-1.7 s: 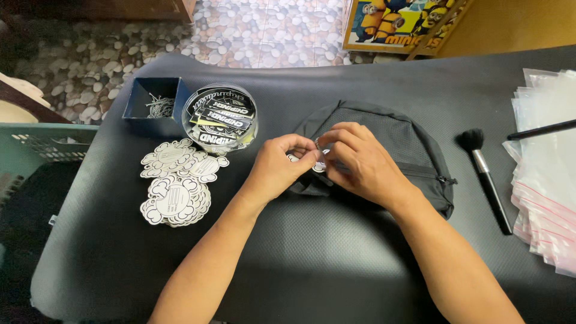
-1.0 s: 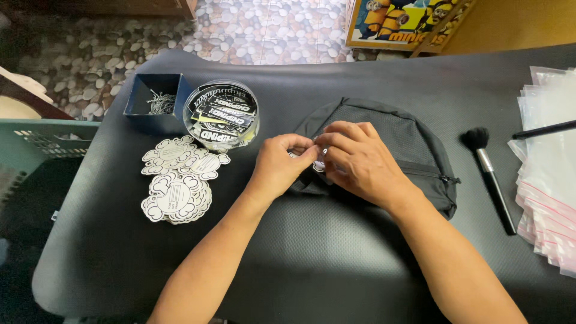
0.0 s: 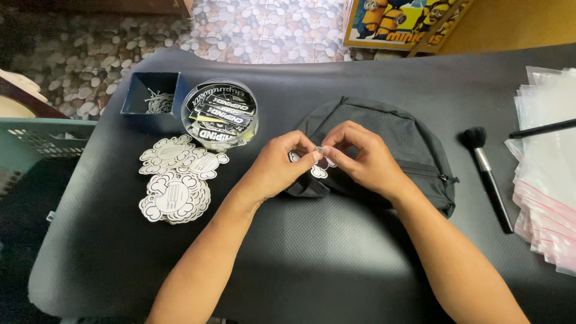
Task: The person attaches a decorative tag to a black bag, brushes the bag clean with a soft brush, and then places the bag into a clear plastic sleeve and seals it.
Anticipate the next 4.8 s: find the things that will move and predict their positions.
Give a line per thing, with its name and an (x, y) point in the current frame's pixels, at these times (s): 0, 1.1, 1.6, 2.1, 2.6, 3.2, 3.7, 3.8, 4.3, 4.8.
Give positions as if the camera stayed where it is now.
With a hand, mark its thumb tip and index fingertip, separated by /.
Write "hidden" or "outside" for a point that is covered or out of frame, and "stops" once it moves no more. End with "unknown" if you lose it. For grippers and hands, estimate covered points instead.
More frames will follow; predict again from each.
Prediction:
left hand: (316, 157)/(315, 154) (318, 156)/(312, 154) (317, 153)/(312, 150) (317, 148)/(312, 147) (318, 144)/(315, 141) (320, 144)/(319, 139) stops
right hand: (323, 150)/(327, 149) (319, 157)/(315, 148) (320, 149)/(323, 147) (321, 144)/(321, 142) (321, 143)/(320, 140) (327, 138)/(327, 136) (327, 140)/(333, 139) (327, 139)/(332, 138) stops

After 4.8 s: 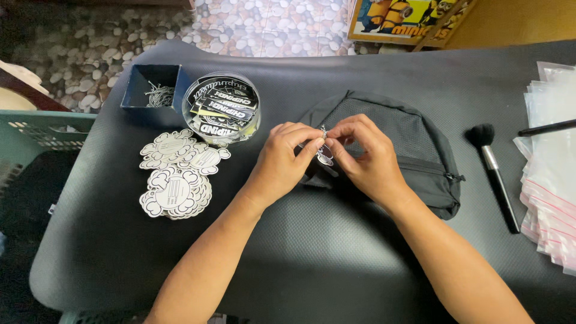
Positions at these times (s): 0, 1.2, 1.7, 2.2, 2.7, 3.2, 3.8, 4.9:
brown and white crossbones hang tag: (323, 153) (325, 157) (323, 156) (322, 161) (323, 163) (321, 166) (323, 164) (321, 159)
left hand: (321, 140)/(326, 138) (322, 147)/(329, 139) (325, 144)/(328, 141) (323, 139)/(324, 148) (324, 144)/(325, 154) (327, 145)/(327, 152) (327, 146)/(328, 152) (328, 147)/(327, 141)
right hand: (327, 138)/(331, 135) (331, 139)/(336, 138) (331, 143)/(336, 142) (330, 148)/(335, 147) (332, 152)/(337, 147) (333, 152)/(339, 148) (338, 144)/(341, 144) (337, 143)/(343, 139)

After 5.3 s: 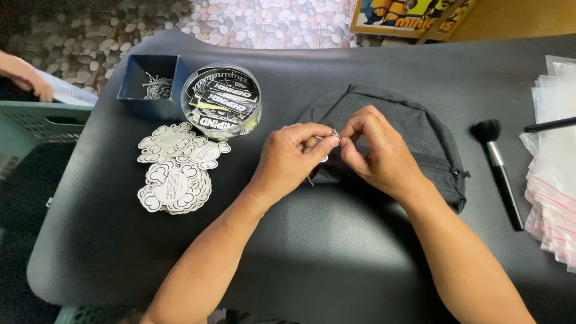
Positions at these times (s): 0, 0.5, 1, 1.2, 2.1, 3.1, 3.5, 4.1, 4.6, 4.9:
black zippered waist bag: (383, 146) (383, 146) (383, 146) (383, 146) (383, 146) (383, 146) (383, 146) (383, 146) (369, 152) (366, 153)
brown and white crossbones hang tag: (323, 154) (327, 159) (328, 155) (319, 153) (311, 154) (315, 142) (327, 136) (297, 178) stops
left hand: (332, 142)/(333, 135) (337, 141)/(336, 136) (334, 133)/(331, 127) (332, 136)/(331, 127) (322, 129)/(323, 126) (312, 139)/(315, 133) (307, 135)/(306, 129) (310, 136)/(299, 122) (303, 130)/(297, 121) (301, 132)/(297, 124)
right hand: (340, 137)/(347, 135) (343, 135)/(348, 133) (313, 150)/(323, 149) (314, 148)/(323, 152) (304, 155)/(313, 160) (327, 143)/(334, 129) (342, 125)/(347, 115) (350, 125)/(355, 115) (374, 117)/(388, 105) (373, 122)/(388, 109)

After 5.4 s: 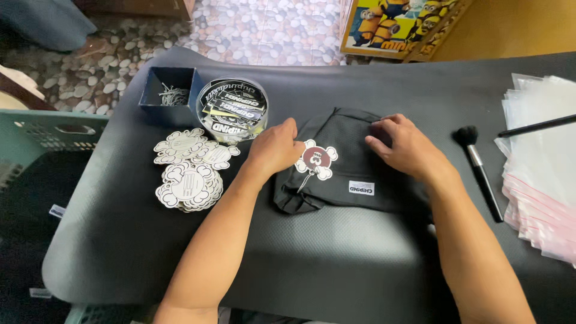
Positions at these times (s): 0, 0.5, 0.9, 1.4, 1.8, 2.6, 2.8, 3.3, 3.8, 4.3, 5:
soft black makeup brush: (480, 173) (481, 177) (481, 175) (402, 139) (351, 129) (419, 109) (424, 121) (441, 171) (456, 189) (367, 190) (487, 189)
right hand: (370, 139)/(374, 128) (476, 189)/(490, 175) (482, 180)/(491, 177) (419, 149)/(420, 150) (370, 116)/(368, 115) (415, 108)/(418, 108) (431, 123)/(432, 122) (470, 161)/(470, 165) (480, 189)/(480, 193) (388, 202)/(382, 190) (517, 170)/(511, 186)

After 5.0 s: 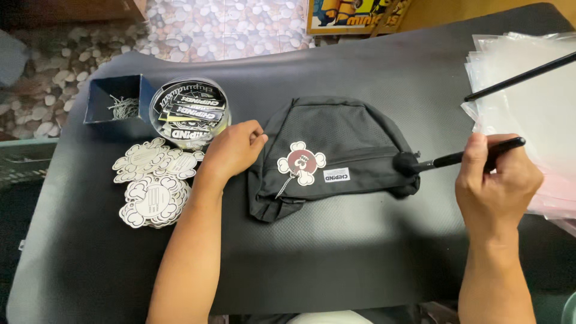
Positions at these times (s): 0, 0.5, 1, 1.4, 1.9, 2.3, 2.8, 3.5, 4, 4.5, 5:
black zippered waist bag: (332, 153) (332, 153) (332, 153) (332, 153) (332, 153) (334, 153) (339, 149) (338, 162) (330, 165) (328, 166) (332, 163)
soft black makeup brush: (456, 158) (361, 102) (329, 103) (374, 125) (456, 168) (469, 172) (486, 178) (513, 140) (368, 211) (381, 103) (374, 173)
left hand: (263, 139)/(258, 144) (264, 134)/(262, 131) (254, 108)/(253, 118) (275, 113)/(273, 119) (334, 192)/(324, 170) (331, 193)/(323, 184) (339, 205)/(330, 173) (308, 158)/(315, 152) (295, 157)/(301, 149) (290, 151)/(287, 148) (278, 132)/(285, 145)
right hand: (483, 136)/(479, 152) (367, 104)/(366, 99) (324, 110)/(322, 104) (391, 122)/(386, 124) (486, 161)/(474, 164) (451, 172)/(449, 165) (429, 172)/(421, 147) outside/(550, 95) (396, 201)/(374, 204) (392, 106)/(384, 102) (395, 170)/(379, 171)

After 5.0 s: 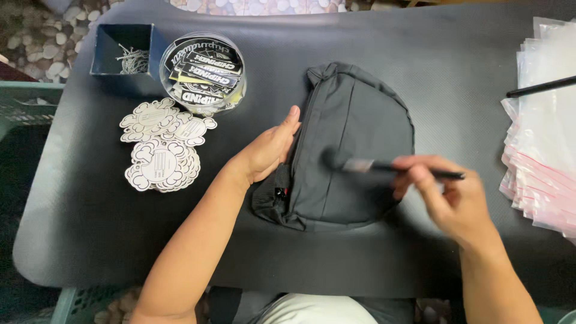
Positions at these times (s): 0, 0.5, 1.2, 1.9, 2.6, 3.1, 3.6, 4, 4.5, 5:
black zippered waist bag: (347, 148) (341, 150) (338, 148) (341, 134) (365, 161) (360, 161) stops
soft black makeup brush: (392, 167) (425, 176) (386, 116) (483, 183) (571, 179) (381, 151) (368, 128) (440, 150) (475, 210) (359, 177)
left hand: (294, 109)/(299, 122) (306, 130)/(298, 126) (291, 110)/(299, 125) (325, 122)/(325, 115) (335, 180)/(357, 179) (282, 179)/(262, 152) (272, 168)/(264, 156) stops
right hand: (415, 168)/(397, 165) (461, 157)/(449, 192) (403, 108)/(391, 113) (536, 194)/(507, 185) outside (378, 167)/(373, 147) (369, 136)/(366, 125) (456, 150)/(444, 147) (503, 211)/(487, 211) (370, 181)/(360, 172)

